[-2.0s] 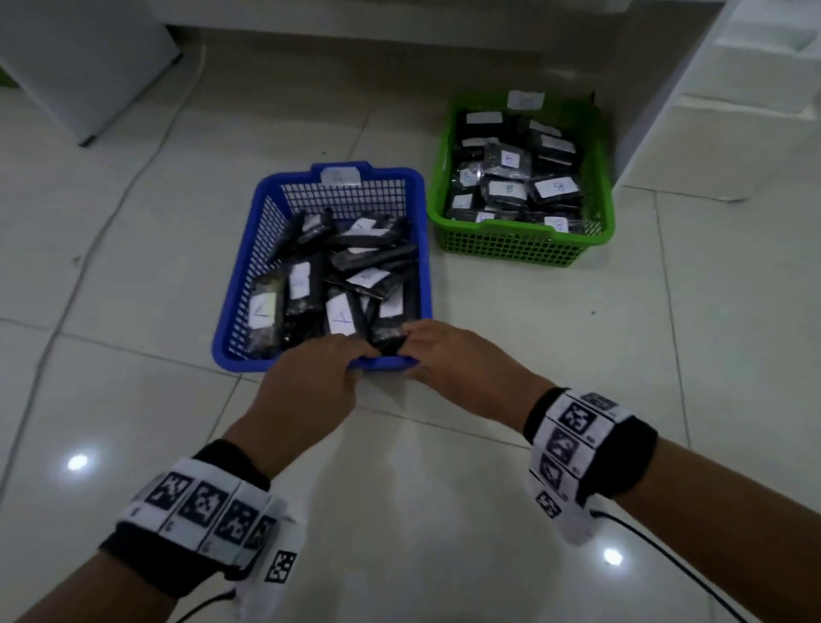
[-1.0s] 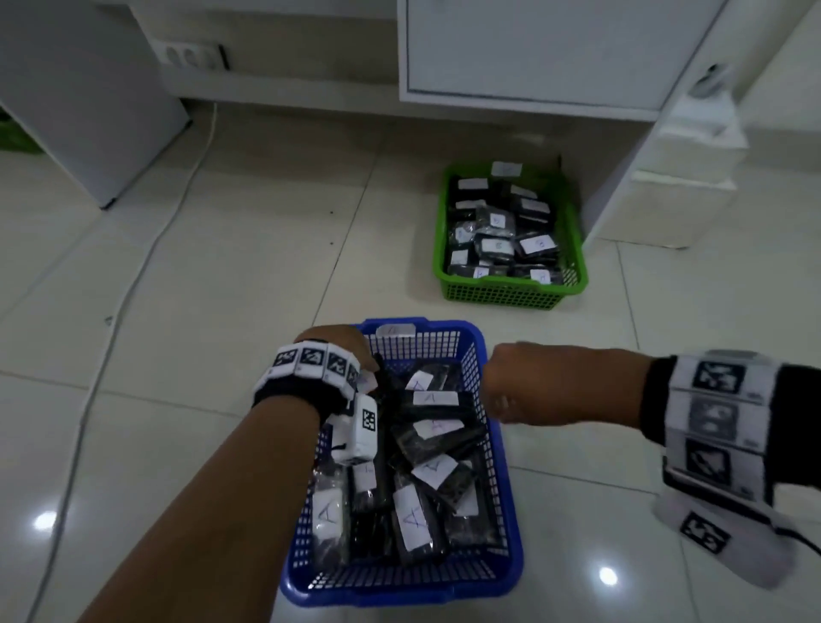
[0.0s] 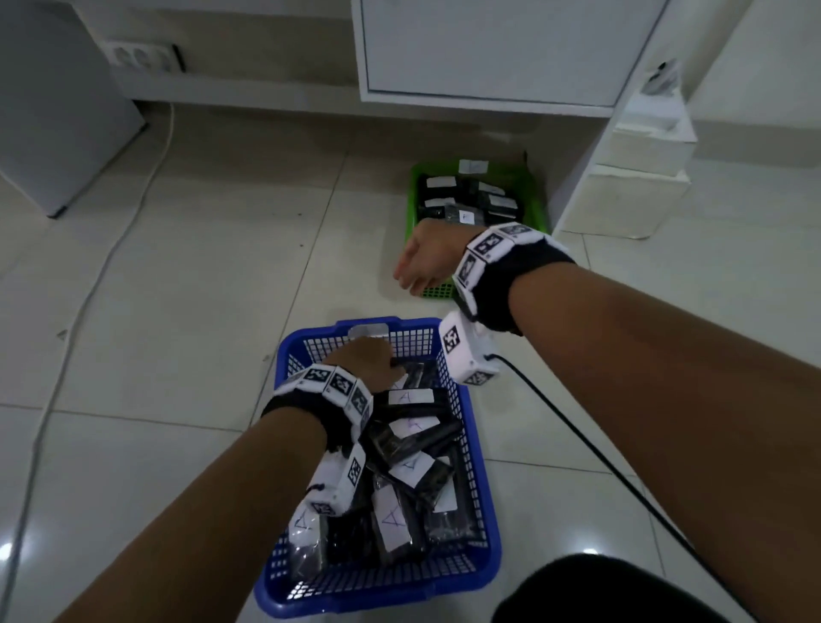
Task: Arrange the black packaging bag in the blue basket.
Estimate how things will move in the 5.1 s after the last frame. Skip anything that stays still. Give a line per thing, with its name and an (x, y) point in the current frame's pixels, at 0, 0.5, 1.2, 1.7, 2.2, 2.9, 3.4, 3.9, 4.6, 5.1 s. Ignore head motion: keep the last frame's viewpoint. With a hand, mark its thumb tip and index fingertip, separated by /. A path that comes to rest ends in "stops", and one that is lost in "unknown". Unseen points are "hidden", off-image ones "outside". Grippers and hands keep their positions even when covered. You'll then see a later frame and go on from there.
black bag with A label: hidden hidden (348, 356) (344, 329) (351, 366) (270, 318) (354, 442) (351, 417) (354, 378) (360, 368)
black bag with A label and barcode: (400, 379) (400, 379) (405, 401) (412, 362) (401, 400) (416, 413) (428, 424) (378, 365) (403, 396) (412, 371)
shiny black bag with barcode label: hidden hidden hidden hidden hidden (300, 368) (331, 416) (372, 478) stops
black bag with A label: hidden (366, 385) (366, 385) (366, 385) (353, 390) (339, 395) hidden hidden (347, 413) (347, 413)
left hand: (399, 367)/(381, 376) (388, 358)/(378, 349) (323, 359)/(318, 346) (319, 340)/(321, 329) (355, 394)/(330, 363) (293, 352)/(273, 342) (346, 470)/(352, 434) (359, 433)/(347, 441) (345, 411)/(347, 375) (343, 393)/(351, 349)
right hand: (401, 279)/(399, 274) (425, 342)/(409, 345) (414, 417)/(410, 396) (421, 353)/(407, 344) (396, 386)/(399, 391) (337, 395)/(333, 379) (406, 409)/(397, 401) (380, 365)/(397, 324) (417, 416)/(408, 389) (419, 384)/(429, 369)

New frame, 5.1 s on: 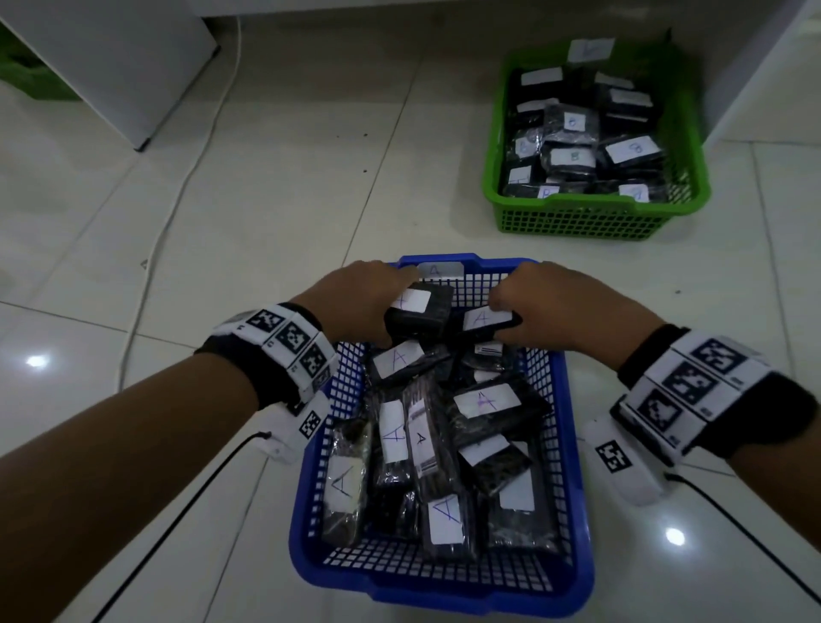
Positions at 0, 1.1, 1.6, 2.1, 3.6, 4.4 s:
black bag with A label: (418, 311) (410, 325) stops
large black bag with A label: hidden hidden hidden hidden (423, 300) (402, 253)
black bag with A label: (403, 360) (400, 393) hidden hidden (407, 382) (407, 377)
left hand: (400, 340)/(412, 289) (448, 366)/(418, 377) (466, 362)/(443, 336) (458, 361)/(449, 339) (396, 299)/(385, 306) (390, 280)/(385, 252)
right hand: (493, 336)/(507, 319) (517, 362)/(495, 390) (515, 364)/(466, 357) (513, 372)/(458, 360) (488, 392)/(480, 384) (454, 395)/(454, 379)

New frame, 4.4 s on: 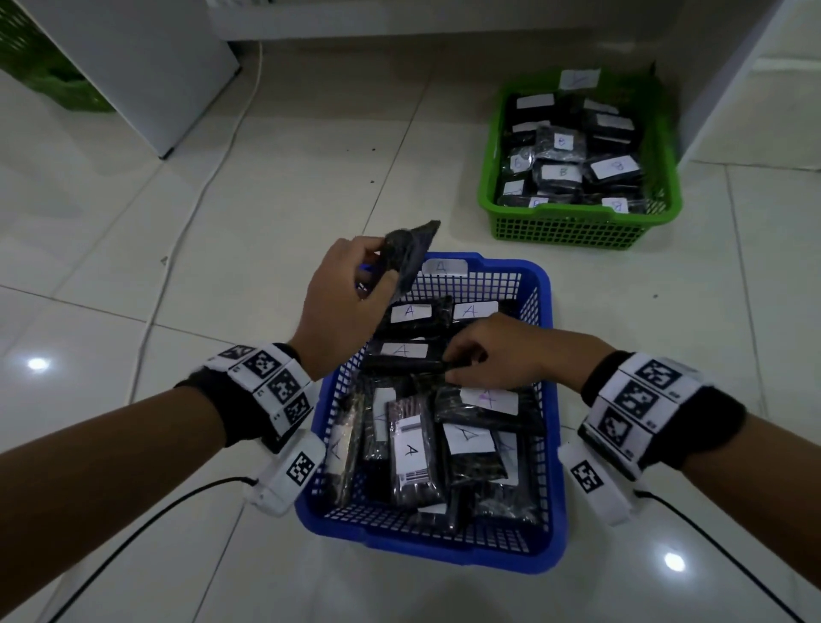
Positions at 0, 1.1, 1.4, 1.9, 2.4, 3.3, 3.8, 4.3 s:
black bag with A label: (413, 315) (413, 315) (413, 315) hidden hidden hidden hidden (487, 320)
black bag with A label and barcode: (477, 312) (477, 312) (477, 312) (469, 323) (488, 292) (520, 319) (536, 298) (539, 298)
large black bag with A label: (404, 253) (387, 284) (396, 328) (396, 302) (412, 329) (412, 388) stops
left hand: (392, 270)/(388, 247) (375, 306)/(373, 286) (394, 347)/(390, 329) (393, 317)/(389, 301) (397, 350)/(391, 333) (442, 305)/(451, 277) (474, 316)/(477, 304) (470, 335)/(482, 318)
right hand: (447, 376)/(447, 365) (478, 343)/(443, 341) (495, 358)/(472, 346) (511, 357)/(499, 327) (521, 288)/(513, 285) (553, 320)/(549, 315) (572, 307)/(569, 297) (571, 312)/(569, 301)

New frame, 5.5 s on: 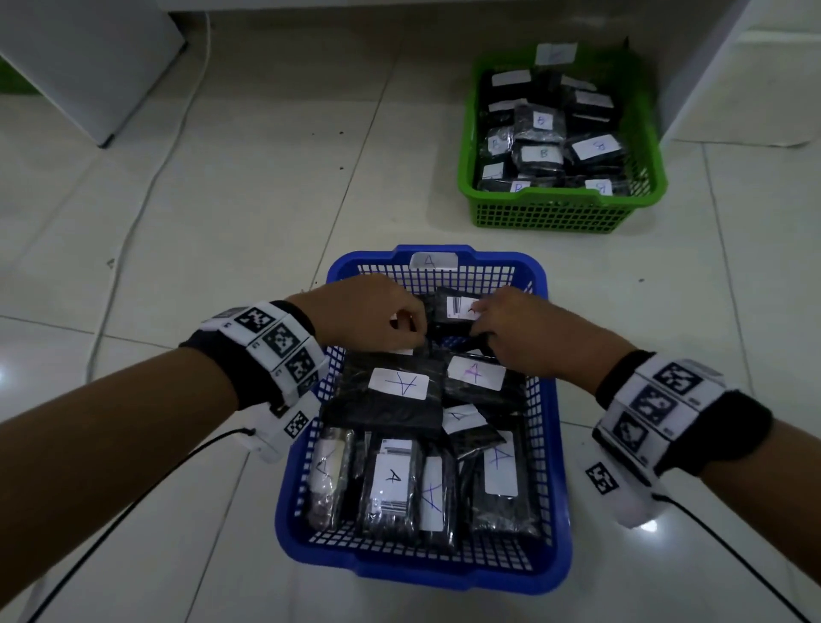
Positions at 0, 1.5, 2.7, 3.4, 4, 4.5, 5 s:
black bag with pink A label: (476, 376) (471, 366) (499, 398) stops
left hand: (420, 335)/(424, 334) (384, 340)/(378, 304) (409, 350)/(412, 327) (411, 353)/(426, 336) (436, 339)/(447, 327) (399, 327)/(378, 315) (393, 315)/(388, 317)
right hand: (488, 340)/(472, 337) (460, 394)/(470, 350) (489, 327)/(441, 305) (454, 378)/(475, 369) (522, 370)/(497, 373) (503, 365)/(456, 337) (506, 348)/(481, 346)

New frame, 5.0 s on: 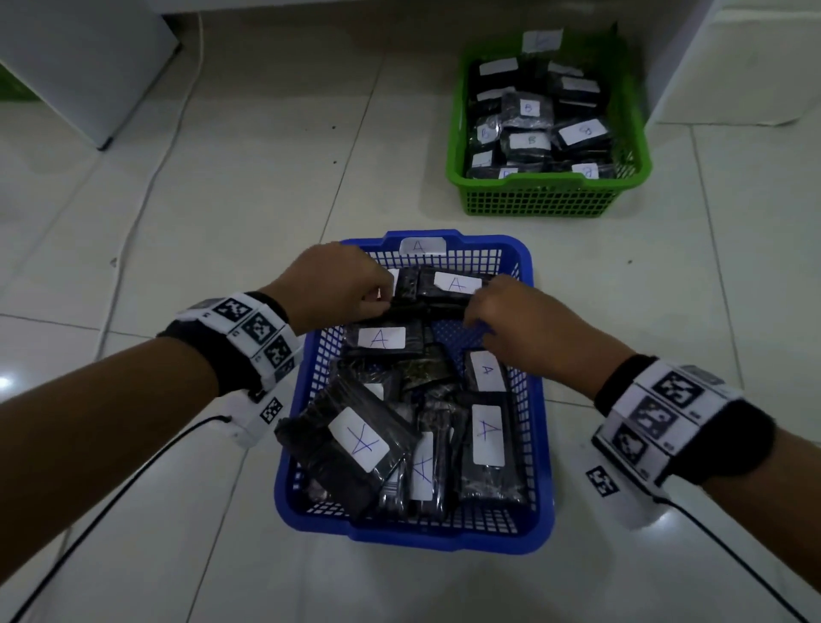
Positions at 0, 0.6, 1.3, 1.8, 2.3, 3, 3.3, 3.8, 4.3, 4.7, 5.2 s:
black bag with A label: (395, 284) (377, 298) stops
black bag with A label and barcode: (455, 286) (453, 306) stops
black bag with pink A label: (485, 371) (478, 379) (470, 388) hidden hidden hidden hidden hidden hidden hidden hidden
large black bag with A label: (351, 443) (356, 457) (408, 303) (451, 295) (476, 359) (480, 354) (449, 347) (466, 342) (472, 343) (481, 353) (482, 354)
small black bag with A label: (425, 370) (425, 370) (425, 370) (425, 370) (434, 371) (446, 373) hidden hidden hidden hidden hidden
black bag with A label: (384, 339) (384, 339) (384, 339) (384, 339) (388, 340) (393, 342) (396, 343) (396, 345) (403, 358) (410, 369) hidden
left hand: (384, 301)/(380, 303) (365, 430)/(382, 400) (400, 285)/(406, 267) (433, 282)/(436, 256) (477, 336)/(483, 321) (444, 390)/(461, 351) (407, 371)/(411, 325) (399, 361)/(423, 331) (441, 397)/(444, 337) (421, 396)/(429, 351) (447, 405)/(445, 386)
right hand: (495, 329)/(471, 328) (486, 379)/(483, 372) (458, 429)/(448, 380) (462, 475)/(457, 421) (464, 466)/(459, 420) (448, 441)/(455, 421) (451, 380)/(427, 374) (448, 385)/(441, 355) (457, 385)/(451, 361) (463, 390)/(457, 356) (465, 392)/(457, 359)

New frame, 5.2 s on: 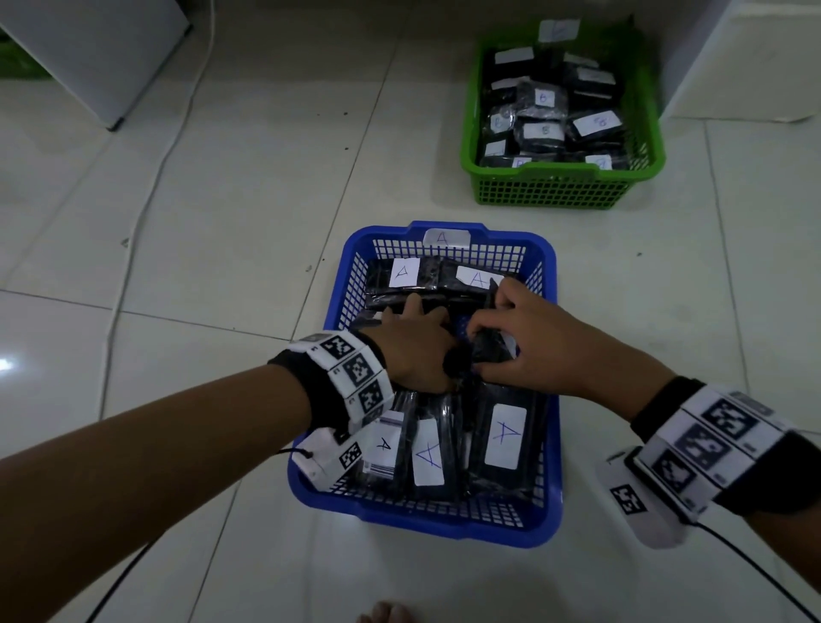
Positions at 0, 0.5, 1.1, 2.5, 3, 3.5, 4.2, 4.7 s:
large black bag with A label: (494, 339) (486, 338) (438, 346) (444, 337) (434, 337) (439, 341) (446, 355) (453, 355)
left hand: (458, 388)/(455, 370) (439, 387)/(429, 361) (407, 384)/(395, 379) (396, 365)/(373, 350) (400, 335)/(404, 314) (419, 332)/(400, 315) (422, 394)/(415, 385) (424, 394)/(412, 414)
right hand: (477, 375)/(470, 343) (471, 375)/(463, 339) (437, 379)/(423, 332) (466, 384)/(415, 346) (459, 392)/(406, 350) (470, 387)/(416, 358) (512, 355)/(428, 354) (499, 363)/(461, 381)

